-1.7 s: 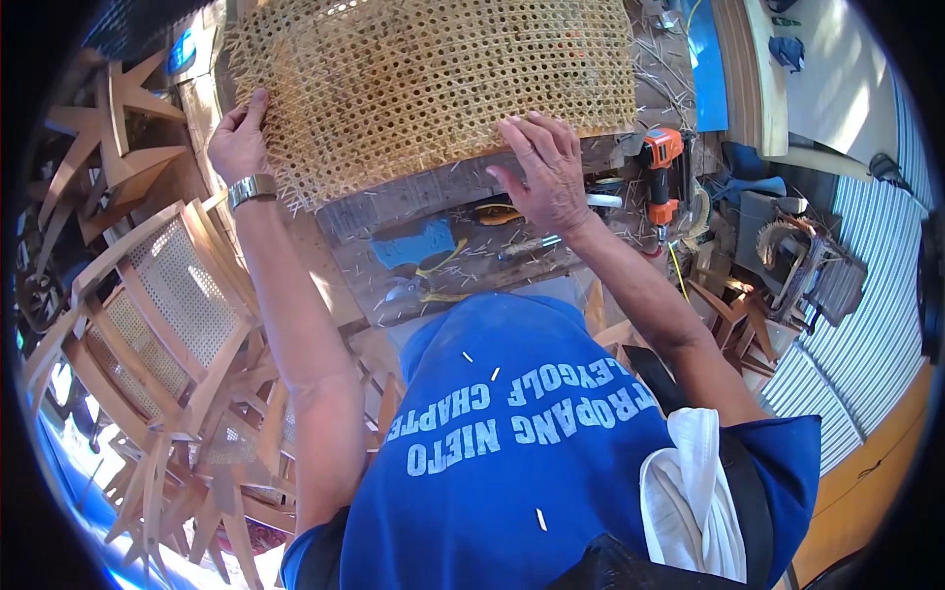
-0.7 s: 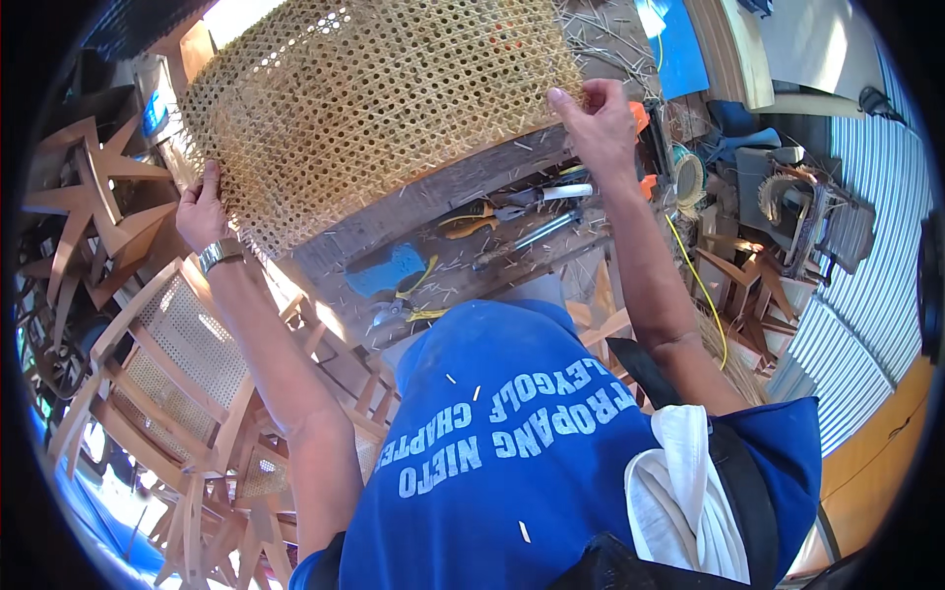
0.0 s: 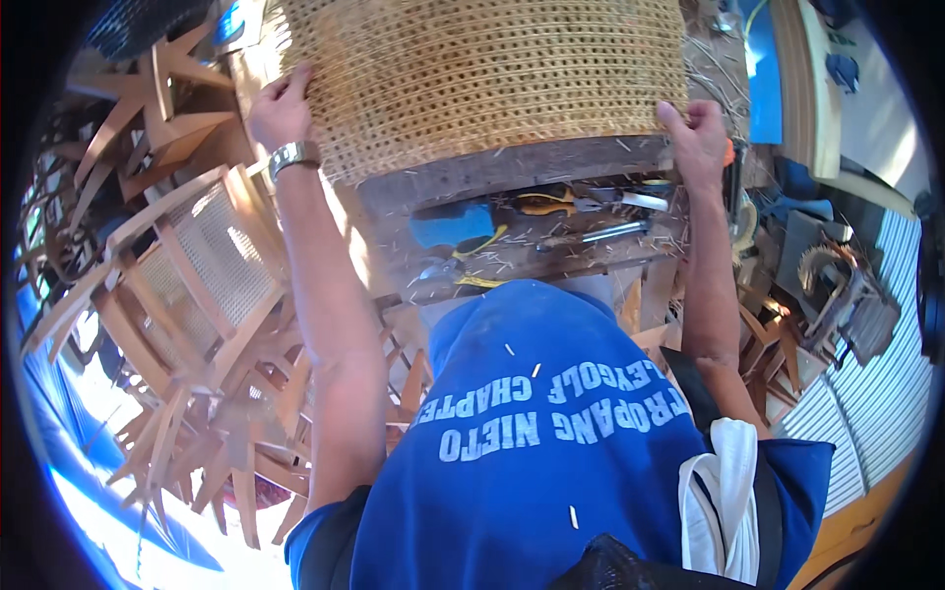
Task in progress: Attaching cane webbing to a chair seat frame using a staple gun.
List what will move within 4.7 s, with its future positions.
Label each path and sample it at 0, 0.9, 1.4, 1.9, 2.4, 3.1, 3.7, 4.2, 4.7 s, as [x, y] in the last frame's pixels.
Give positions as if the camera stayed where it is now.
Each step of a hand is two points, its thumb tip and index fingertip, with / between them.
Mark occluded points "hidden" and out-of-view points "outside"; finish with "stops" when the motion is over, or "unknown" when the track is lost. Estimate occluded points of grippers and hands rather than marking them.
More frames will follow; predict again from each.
left hand: [310, 64]/[292, 84] [300, 61]/[282, 80] [296, 57]/[285, 79] [296, 59]/[285, 85] [298, 60]/[290, 78] [308, 50]/[301, 66] [303, 52]/[297, 70] [297, 56]/[292, 74] [498, 168]/[477, 137]
right hand: [659, 103]/[682, 109] [654, 92]/[677, 99] [655, 95]/[676, 102] [655, 97]/[668, 102] [658, 96]/[674, 101] [669, 94]/[687, 97] [520, 152]/[523, 104] [516, 175]/[518, 123] [528, 175]/[526, 123]

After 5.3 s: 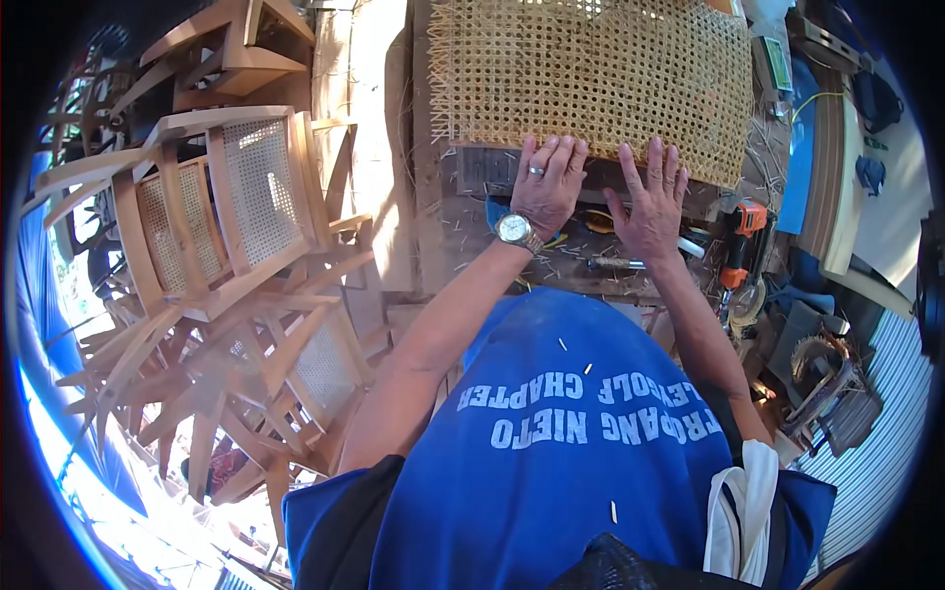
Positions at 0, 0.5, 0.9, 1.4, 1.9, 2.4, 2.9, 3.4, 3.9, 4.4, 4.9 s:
woven cane webbing sheet: [594, 74] [593, 64] [588, 62] [607, 67] [612, 75] [605, 66] [617, 71] [605, 73] [596, 71] [594, 77] [583, 74]
orange and black pneumatic staple gun: [741, 242] [741, 242] [741, 242] [741, 242] [741, 242] [741, 242] [741, 242] [736, 232] [764, 259] [708, 202] [683, 181]
left hand: [580, 175]/[583, 144] [586, 175]/[587, 148] [587, 180]/[587, 150] [569, 175]/[570, 145] [565, 162]/[563, 135] [575, 174]/[590, 145] [562, 165]/[582, 137] [569, 174]/[597, 144] [577, 172]/[602, 147] [589, 173]/[605, 149] [596, 176]/[610, 151]

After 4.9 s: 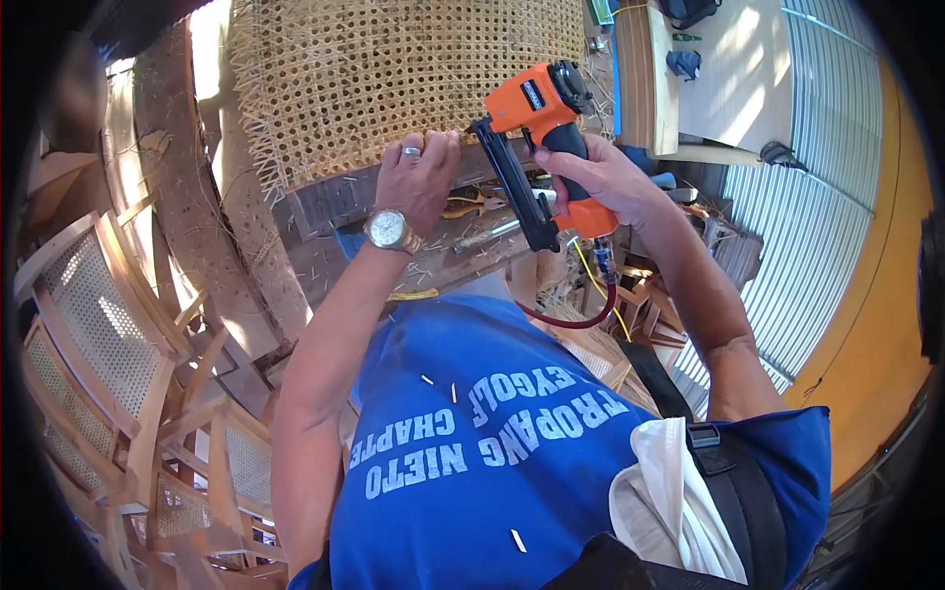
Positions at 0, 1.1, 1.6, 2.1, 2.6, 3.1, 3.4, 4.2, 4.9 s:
woven cane webbing sheet: [406, 62] [404, 58] [404, 64] [404, 69] [403, 68] [402, 69] [409, 64] [437, 68] [436, 49]
orange and black pneumatic staple gun: [546, 147] [536, 153] [539, 167] [590, 189] [535, 167] [527, 163] [603, 191] [585, 157] [587, 161]
left hand: [442, 166]/[451, 135] [451, 163]/[460, 134] [451, 161]/[460, 137] [443, 159]/[455, 135] [437, 162]/[448, 141] [441, 163]/[450, 143] [437, 159]/[447, 141] [404, 154]/[423, 135] [434, 151]/[425, 121]
right hand: [539, 158]/[535, 162] [514, 162]/[515, 167] [519, 187]/[527, 189] [571, 203]/[575, 199] [522, 187]/[523, 181] [517, 186]/[519, 180] [590, 202]/[594, 200] [572, 174]/[599, 151] [503, 159]/[513, 116]

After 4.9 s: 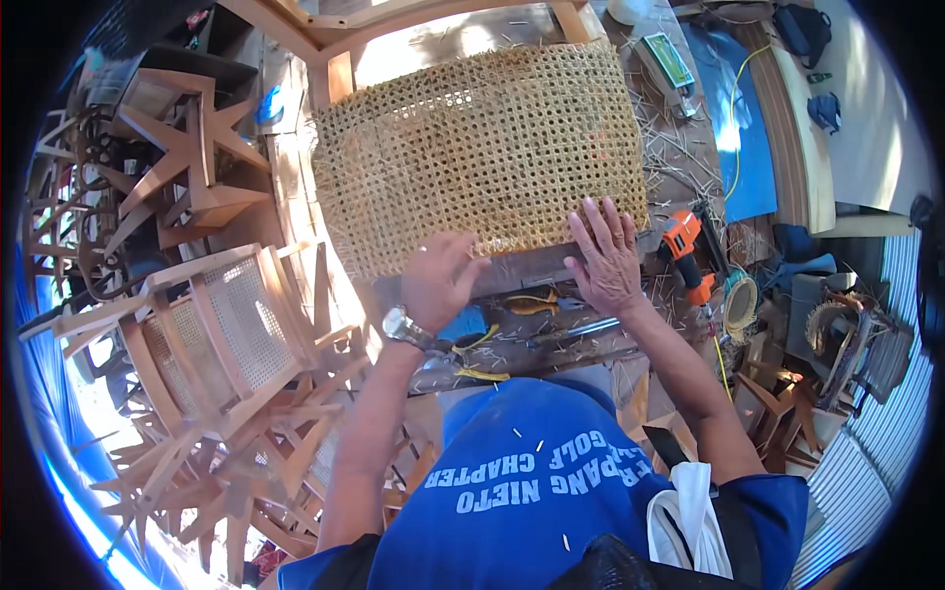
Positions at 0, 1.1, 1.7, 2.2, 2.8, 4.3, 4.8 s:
woven cane webbing sheet: [480, 159] [482, 177] [478, 168] [470, 158] [477, 163] [493, 175] [489, 179]
left hand: [480, 257]/[469, 230] [447, 72]/[432, 56] [456, 80]/[447, 72] [457, 75]/[440, 68] [448, 73]/[437, 67] [536, 212]/[530, 175] [554, 274]/[555, 225]
right hand: [571, 259]/[572, 215] [476, 60]/[489, 53] [474, 70]/[482, 61] [478, 66]/[485, 57] [491, 62]/[485, 51] [577, 261]/[590, 220] [621, 208]/[647, 201]

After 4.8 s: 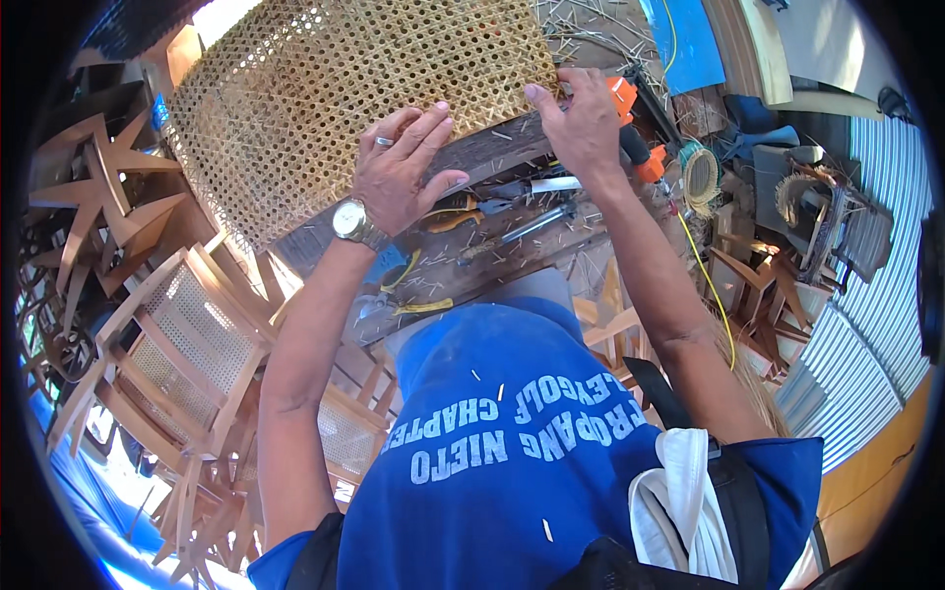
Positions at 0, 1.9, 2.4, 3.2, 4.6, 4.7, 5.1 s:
orange and black pneumatic staple gun: [633, 130] [633, 130] [633, 130] [633, 130] [643, 121] [662, 129] [566, 156]
left hand: [463, 179]/[448, 123] [523, 178]/[509, 115] [499, 177]/[470, 123] [512, 164]/[478, 116] [505, 178]/[468, 125] stops
right hand: [530, 86]/[563, 73] [549, 85]/[562, 87] [550, 87]/[561, 91] [532, 87]/[574, 90] [648, 148]/[657, 132] [655, 151]/[667, 138] [563, 179]/[568, 163]

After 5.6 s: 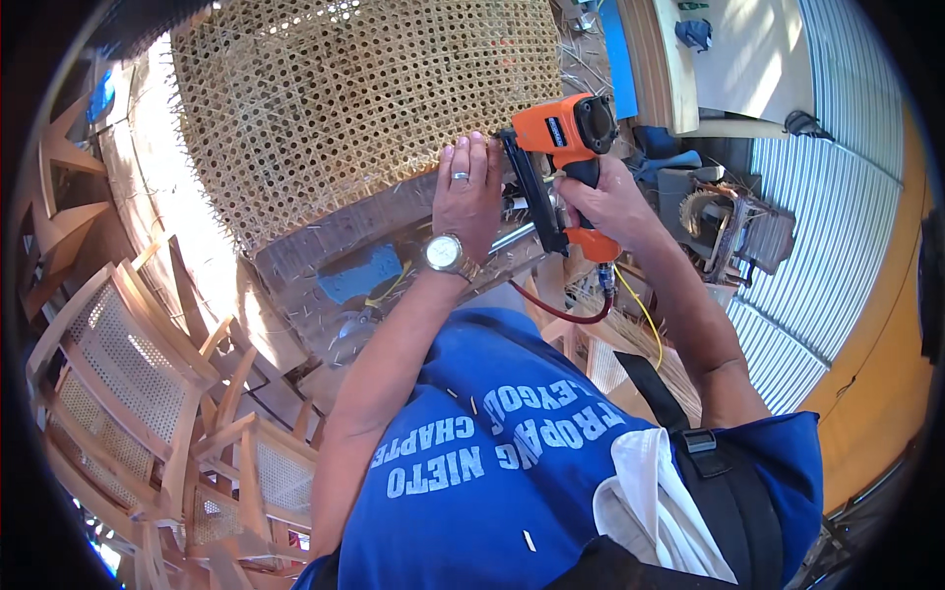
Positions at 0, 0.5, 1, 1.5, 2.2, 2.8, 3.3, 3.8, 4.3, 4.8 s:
orange and black pneumatic staple gun: [567, 168] [560, 160] [557, 160] [604, 163] [606, 157] [595, 146] [588, 153] [612, 159] [600, 157] [605, 145]
left hand: [491, 178]/[490, 138] [493, 181]/[491, 140] [497, 184]/[492, 139] [513, 180]/[508, 125] [515, 175]/[522, 129] [514, 167]/[520, 129] [514, 165]/[520, 127] [515, 169]/[525, 127] stops
right hand: [554, 184]/[556, 187] [552, 176]/[557, 180] [551, 180]/[556, 182] [590, 182]/[596, 181] [595, 178]/[600, 179] [585, 172]/[587, 167] [581, 180]/[580, 179] [600, 177]/[604, 176] [591, 174]/[589, 171] [596, 162]/[601, 157]

